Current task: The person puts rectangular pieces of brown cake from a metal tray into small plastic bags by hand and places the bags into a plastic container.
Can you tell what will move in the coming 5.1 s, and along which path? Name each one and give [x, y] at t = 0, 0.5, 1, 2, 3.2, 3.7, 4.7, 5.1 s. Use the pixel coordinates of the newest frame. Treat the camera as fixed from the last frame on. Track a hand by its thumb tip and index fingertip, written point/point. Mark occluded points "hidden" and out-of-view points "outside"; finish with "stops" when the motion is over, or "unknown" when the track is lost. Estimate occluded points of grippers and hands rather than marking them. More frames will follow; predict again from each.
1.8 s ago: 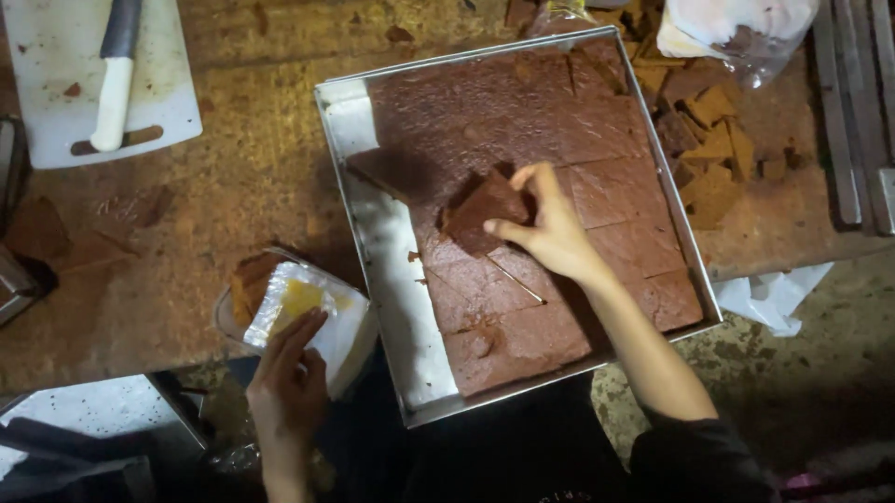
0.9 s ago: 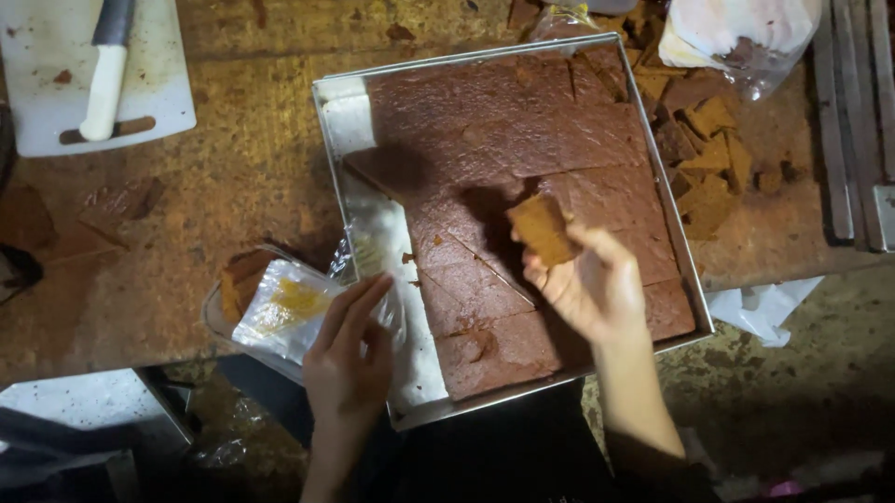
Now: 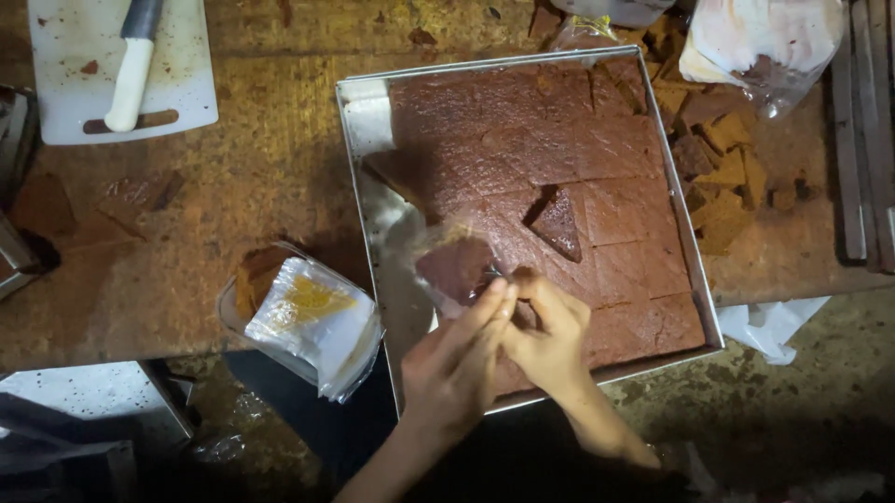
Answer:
dark triangular cake piece: [557, 222] [557, 222] [542, 233] [361, 327] hidden hidden hidden hidden
brown cake piece: [401, 173] [401, 173] [401, 173] [401, 173] [401, 180] [471, 229] [423, 295] [451, 287]
small clear plastic bag: hidden hidden hidden hidden hidden hidden [375, 270] [444, 280]
left hand: [488, 333]/[502, 313] [384, 328]/[375, 306] [328, 326]/[330, 325] [327, 333]/[333, 311] [331, 343]/[325, 348] [334, 357]/[335, 338] [416, 327]/[410, 296] [471, 380]/[483, 346]
right hand: [495, 299]/[516, 300] [648, 179]/[788, 131] [526, 239]/[567, 208] [379, 363]/[380, 329] [408, 191]/[409, 167] [482, 246]/[504, 210] [423, 333]/[423, 310] [482, 332]/[488, 286]

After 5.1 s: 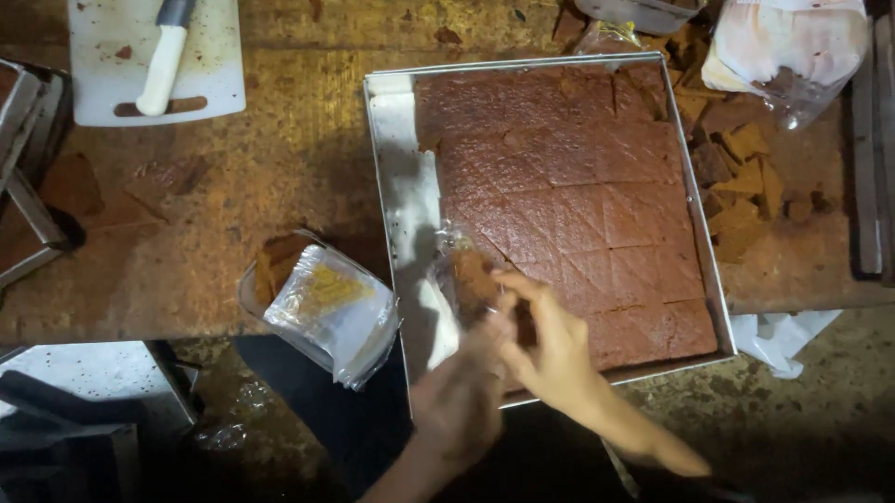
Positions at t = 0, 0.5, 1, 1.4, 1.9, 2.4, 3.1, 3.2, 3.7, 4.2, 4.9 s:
triangular cake slice: hidden hidden [486, 333] [573, 242] [584, 249] stops
triangular cake slice: hidden hidden hidden hidden [518, 337] [507, 213] [581, 187] stops
triangular cake slice: hidden hidden hidden hidden hidden hidden [490, 269] [489, 272] [511, 235] stops
left hand: [489, 371]/[502, 338] [402, 326]/[399, 307] [355, 312]/[350, 316] [356, 331]/[346, 306] [352, 319]/[352, 323] [360, 312]/[365, 306] [360, 317]/[366, 304] [362, 316]/[368, 305] [358, 318]/[367, 304] [362, 316]/[366, 303] [361, 309]/[368, 298]
right hand: [498, 326]/[508, 281] [573, 221]/[589, 191] [477, 378]/[491, 349] [564, 262]/[593, 242] [520, 361]/[518, 324] [544, 229]/[557, 226] [571, 228]/[570, 207] [509, 279]/[489, 250] [621, 207]/[624, 194] [748, 193]/[751, 186] [771, 190]/[774, 184]

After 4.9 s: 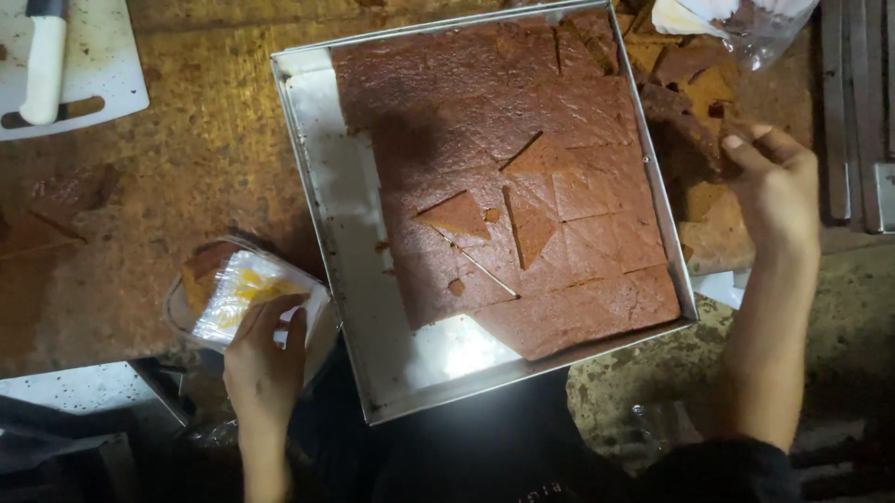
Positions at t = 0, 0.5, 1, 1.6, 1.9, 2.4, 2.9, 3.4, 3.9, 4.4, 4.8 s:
brown and orange cake scrap: [691, 129] [563, 148] [548, 157] stops
dark triangular cake scrap: hidden hidden hidden hidden hidden [750, 193] [615, 234] [544, 221] [534, 222] [547, 216] [547, 216]
right hand: [728, 142]/[731, 135] [589, 152]/[603, 137] [566, 147]/[581, 142] [737, 129]/[756, 128] [740, 159]/[747, 149] [751, 225]/[740, 206] [626, 241]/[638, 210] [561, 230]/[567, 216] [549, 229]/[554, 216] [728, 159]/[729, 151] [687, 179]/[714, 156]

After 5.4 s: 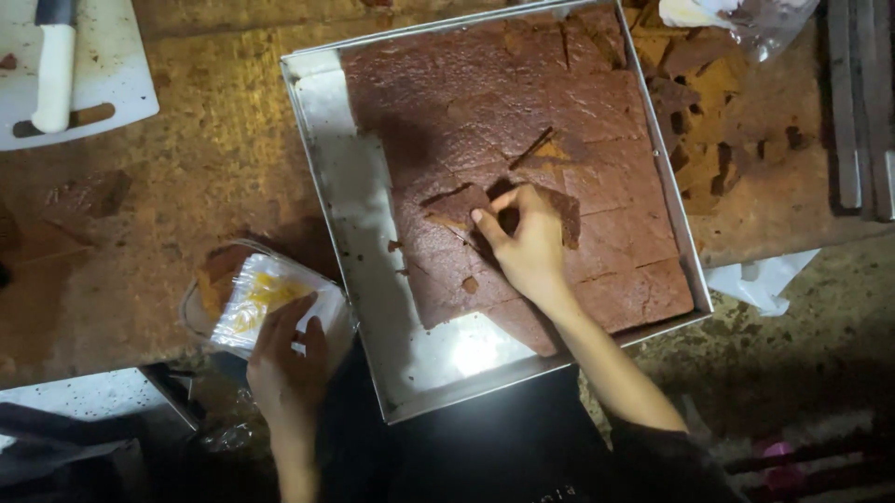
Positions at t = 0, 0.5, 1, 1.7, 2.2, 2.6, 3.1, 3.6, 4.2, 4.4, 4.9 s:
triangular cake slice: [539, 225] [539, 225] [539, 225] [539, 225] [539, 225] [539, 225] [500, 228] [498, 236] [380, 303] [409, 266] hidden
triangular cake slice: [450, 218] [445, 250] [399, 309] [444, 255] hidden hidden hidden hidden hidden hidden hidden
dark triangular cake scrap: [564, 214] [564, 214] [564, 214] [564, 214] [564, 214] [558, 207] [509, 223] [505, 232] [384, 304] [414, 266] hidden
brown cake scrap: [459, 205] [453, 243] [404, 306] [451, 254] hidden hidden hidden hidden hidden hidden hidden
small clear plastic bag: hidden hidden [315, 280] [442, 253] hidden hidden hidden hidden hidden hidden hidden
small clear plastic bag: hidden hidden hidden hidden hidden hidden hidden hidden [320, 250] [410, 271] hidden
left hand: [312, 322]/[313, 297] [290, 330]/[307, 301] [365, 300]/[372, 258] [467, 338]/[488, 317] [341, 313]/[339, 293] [309, 310]/[306, 336] [327, 338]/[325, 330] [296, 349]/[294, 329] [380, 315]/[363, 272] [448, 364]/[455, 346] [346, 333]/[334, 320]
right hand: [482, 212]/[495, 206] [462, 268]/[476, 241] [409, 332]/[425, 307] [478, 284]/[490, 261] [603, 171]/[618, 155] [560, 216]/[581, 206] [504, 250]/[527, 230] [502, 267]/[520, 234] [396, 341]/[374, 307] [455, 297]/[439, 248] [566, 134]/[609, 89]

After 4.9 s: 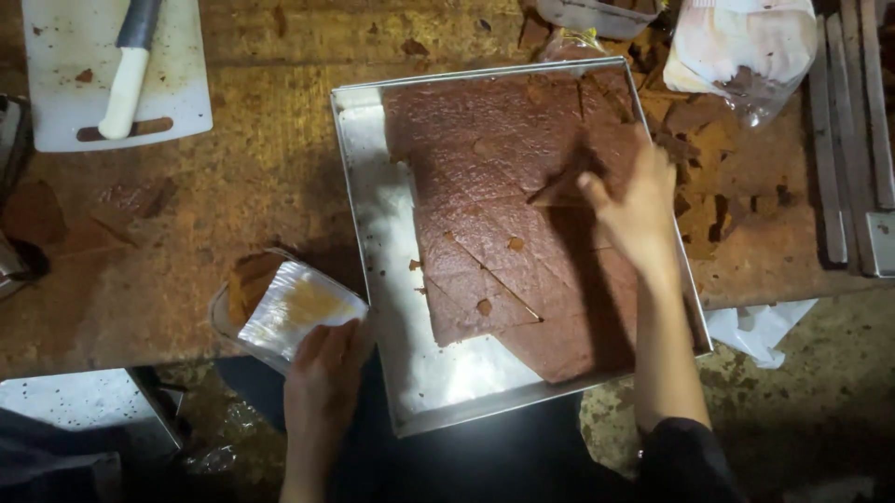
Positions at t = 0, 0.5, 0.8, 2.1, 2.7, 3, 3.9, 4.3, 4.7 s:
triangular cake slice: [555, 190] [558, 216] [386, 324] [461, 283] hidden hidden hidden hidden hidden
brown and orange cake scrap: [573, 186] [569, 213] [395, 320] [468, 285] hidden hidden hidden hidden hidden
triangular cake slice: hidden hidden hidden hidden [455, 298] [466, 294] [556, 214] [549, 206] [549, 206]
brown cake piece: hidden hidden hidden hidden hidden hidden [468, 290] [462, 292] [429, 285]
small clear plastic bag: hidden hidden [308, 301] [467, 295] hidden hidden hidden hidden hidden
left hand: [366, 342]/[355, 329] [328, 335]/[324, 327] [342, 344]/[344, 303] [488, 381]/[514, 343] [357, 345]/[353, 346] [327, 332]/[318, 327] [311, 333]/[328, 300] [323, 331]/[333, 298] [344, 332]/[356, 293]
right hand: [585, 173]/[624, 138] [559, 237]/[591, 212] [408, 342]/[416, 315] [506, 321]/[492, 286] [434, 358]/[418, 312] [467, 318]/[495, 282] [576, 229]/[592, 219] [457, 298]/[451, 269] [444, 321]/[437, 305]

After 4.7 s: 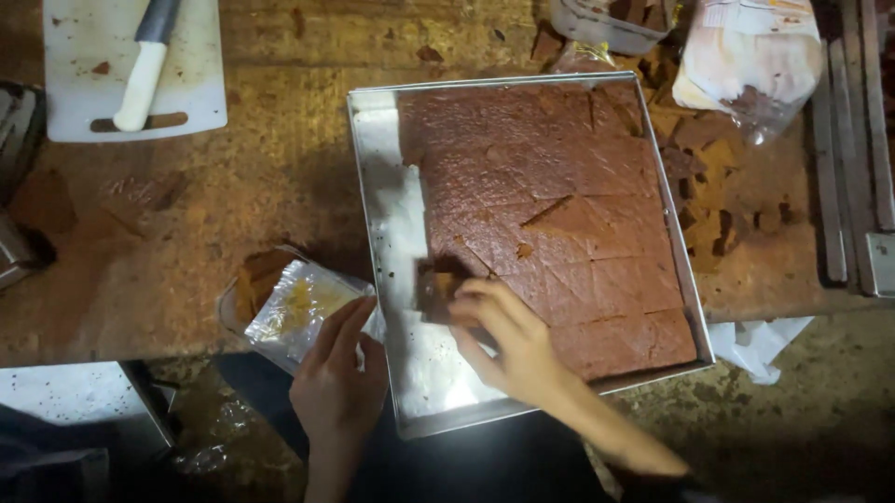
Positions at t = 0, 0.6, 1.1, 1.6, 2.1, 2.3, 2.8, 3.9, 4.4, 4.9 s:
brown cake piece: [445, 292] [420, 324] [521, 276] hidden hidden hidden hidden hidden hidden hidden
brown cake piece: hidden [453, 260] [453, 260] [443, 243] [412, 323] [371, 325] [449, 290] hidden hidden hidden
brown cake piece: hidden hidden hidden hidden hidden hidden hidden [460, 235] [451, 236] [487, 248]
small clear plastic bag: [324, 300] [369, 255] [513, 258] hidden hidden hidden hidden hidden hidden hidden
small clear plastic bag: hidden hidden hidden hidden hidden [307, 293] [441, 301] hidden hidden hidden
left hand: [357, 336]/[372, 298] [421, 308]/[408, 276] [446, 368]/[452, 353] [335, 327]/[333, 349] [335, 350]/[351, 314] [346, 341]/[345, 295] [438, 384]/[448, 348] [336, 341]/[340, 326] [341, 347]/[356, 334] [319, 355]/[353, 333]
right hand: [460, 327]/[454, 312] [447, 369]/[442, 350] [545, 262]/[524, 252] [438, 285]/[447, 266] [452, 348]/[459, 309] [398, 365]/[392, 331] [494, 304]/[482, 296] [453, 249]/[450, 216] [450, 256]/[453, 239] [475, 264]/[491, 248]

